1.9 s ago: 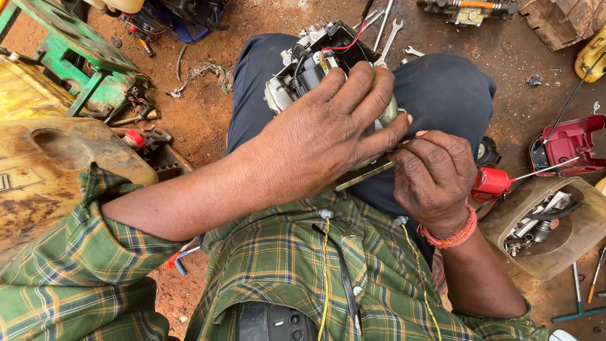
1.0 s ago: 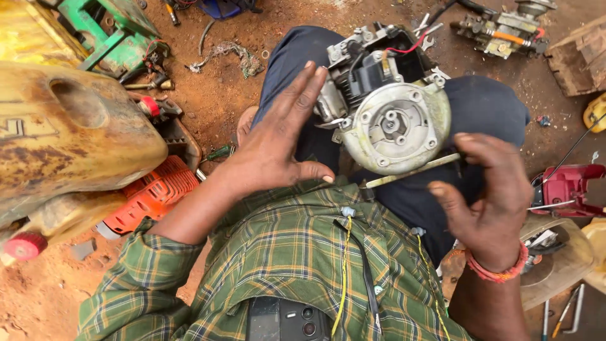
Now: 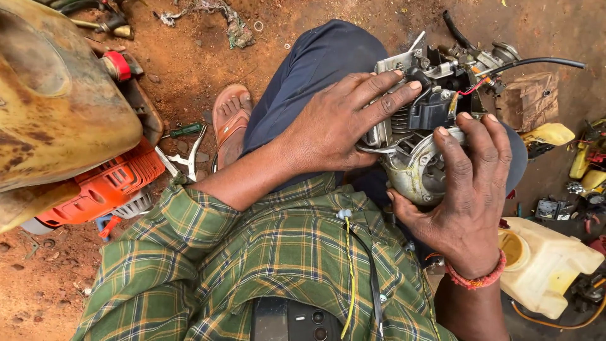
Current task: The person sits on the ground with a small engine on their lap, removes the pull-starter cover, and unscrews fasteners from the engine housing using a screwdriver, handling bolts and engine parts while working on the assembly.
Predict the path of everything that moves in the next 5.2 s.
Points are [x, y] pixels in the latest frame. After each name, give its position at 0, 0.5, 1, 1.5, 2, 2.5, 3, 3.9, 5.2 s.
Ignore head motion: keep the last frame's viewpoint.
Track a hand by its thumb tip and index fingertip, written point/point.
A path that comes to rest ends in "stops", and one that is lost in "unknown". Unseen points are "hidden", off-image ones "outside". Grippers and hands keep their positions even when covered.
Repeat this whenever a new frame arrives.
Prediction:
small silver engine with mounting bracket: [421, 131] [423, 125] [432, 125] [434, 137] [432, 126] [413, 141] [431, 150] [429, 137] [432, 118]
left hand: [376, 159]/[415, 82] [371, 160]/[418, 85] [366, 158]/[411, 83] [427, 130]/[450, 17] [421, 120]/[393, 37] [385, 139]/[346, 80] [421, 134]/[446, 92] [429, 104]/[443, 76] [421, 123]/[392, 61]
right hand: [395, 189]/[437, 131] [388, 198]/[443, 124] [445, 166]/[495, 89] [463, 157]/[490, 118] [457, 145]/[513, 73] [446, 175]/[462, 107] [456, 157]/[481, 115] [414, 171]/[479, 101] [494, 136]/[535, 91]

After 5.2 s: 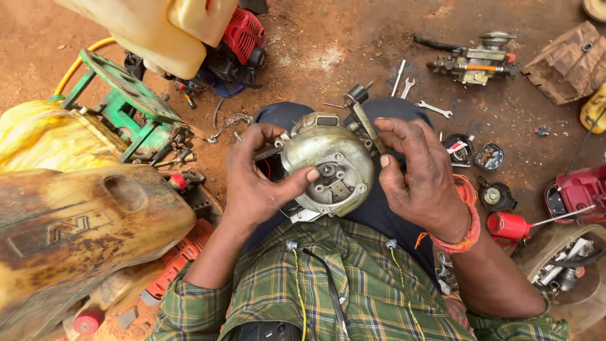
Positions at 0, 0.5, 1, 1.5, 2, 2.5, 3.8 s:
small silver engine with mounting bracket: [322, 166] [303, 160] [321, 169] [321, 180] [319, 180] [335, 170] [314, 150]
left hand: [315, 172]/[284, 138] [286, 159]/[259, 128] [305, 165]/[284, 141] [296, 179]/[279, 151] [296, 178]/[280, 152] [326, 177]/[292, 143] [300, 147]/[272, 120]
right hand: [383, 159]/[381, 123] [370, 190]/[366, 119] [381, 167]/[378, 132] [399, 137]/[385, 115] [355, 136]/[370, 140] outside/[601, 45] [431, 216]/[418, 195]

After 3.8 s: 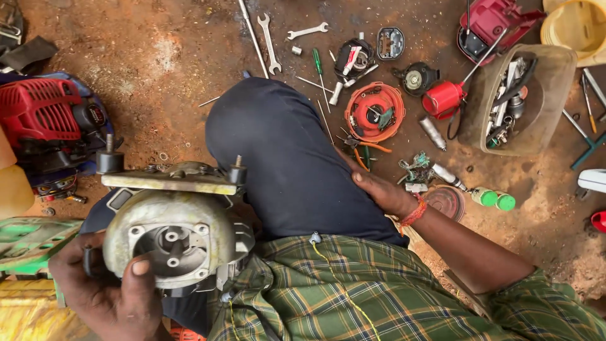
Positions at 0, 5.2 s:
small silver engine with mounting bracket: [172, 232] [131, 233]
left hand: [140, 257]/[97, 243] [78, 270]/[64, 253]
right hand: [355, 172]/[337, 152] [400, 100]/[398, 92]

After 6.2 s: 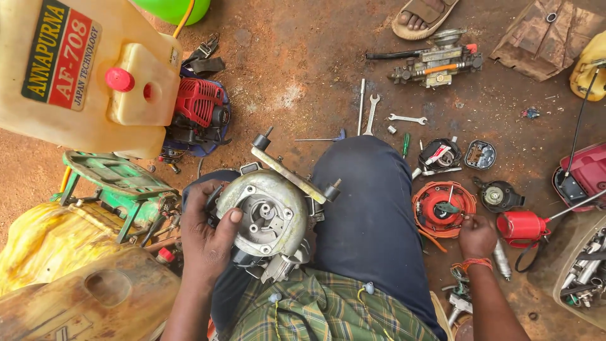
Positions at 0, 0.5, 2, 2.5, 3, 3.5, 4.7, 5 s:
small silver engine with mounting bracket: [265, 216] [269, 216] [275, 202] [262, 203] [261, 203] [256, 201] [246, 204] [247, 206]
small metal bolts: hidden [458, 199] [474, 202] [464, 194] [462, 206] [472, 207] hidden hidden
left hand: [239, 210]/[225, 190] [245, 209]/[231, 188] [243, 215]/[223, 184] [235, 217]/[216, 187] [235, 220]/[216, 187] [231, 224]/[216, 192] [221, 229]/[196, 189] [224, 231]/[197, 188]
right hand: [467, 216]/[470, 216] [468, 197]/[466, 194] [486, 202]/[480, 196] [467, 200]/[468, 184] [470, 198]/[463, 200] [484, 196]/[476, 202] [449, 208]/[457, 210] [450, 205]/[454, 205]

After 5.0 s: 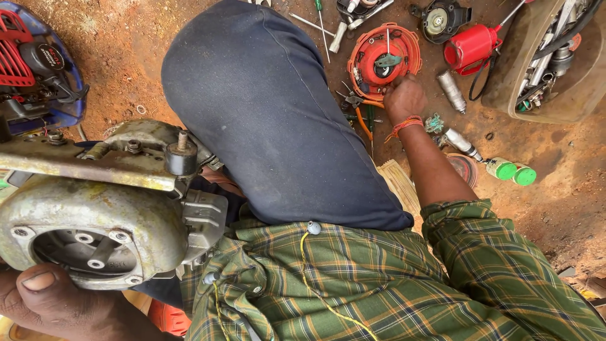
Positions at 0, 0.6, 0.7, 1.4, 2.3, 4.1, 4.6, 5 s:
small metal bolts: hidden [404, 90] [409, 86] [415, 69] [419, 77] [409, 68] [411, 70] [379, 62]
left hand: [50, 283]/[2, 222] [46, 280]/[40, 235] [44, 279]/[33, 231] [32, 276]/[31, 244] [33, 275]/[41, 252] unknown
right hand: [388, 88]/[393, 86] [409, 83]/[408, 83] [418, 82]/[415, 79] [414, 69]/[415, 64] [421, 72]/[426, 69] [475, 43]/[421, 40] [460, 45]/[421, 44] [369, 65]/[369, 56]

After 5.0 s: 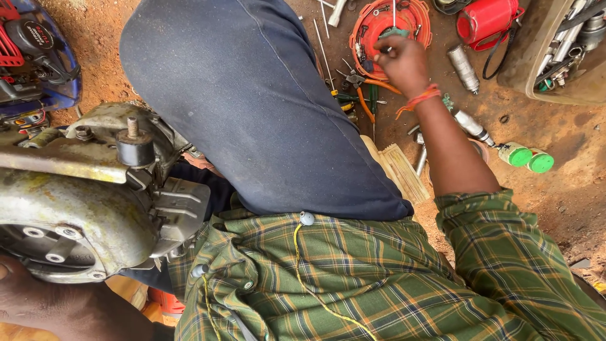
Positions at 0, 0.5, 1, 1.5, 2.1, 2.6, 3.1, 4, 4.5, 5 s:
small silver engine with mounting bracket: hidden [82, 202] [90, 193] [159, 209] [111, 271] [114, 256] [101, 283] [104, 287] [136, 271] [146, 241]
small metal bolts: [386, 50] hidden hidden hidden hidden [266, 56] [47, 268] [5, 247] hidden hidden
right hand: [376, 54]/[376, 44] [372, 66]/[364, 49] [389, 72]/[388, 66] [408, 78]/[414, 78] [402, 71]/[401, 75] [278, 63]/[273, 63] [68, 258]/[40, 264] [60, 262]/[47, 245] [66, 252]/[61, 225] outside

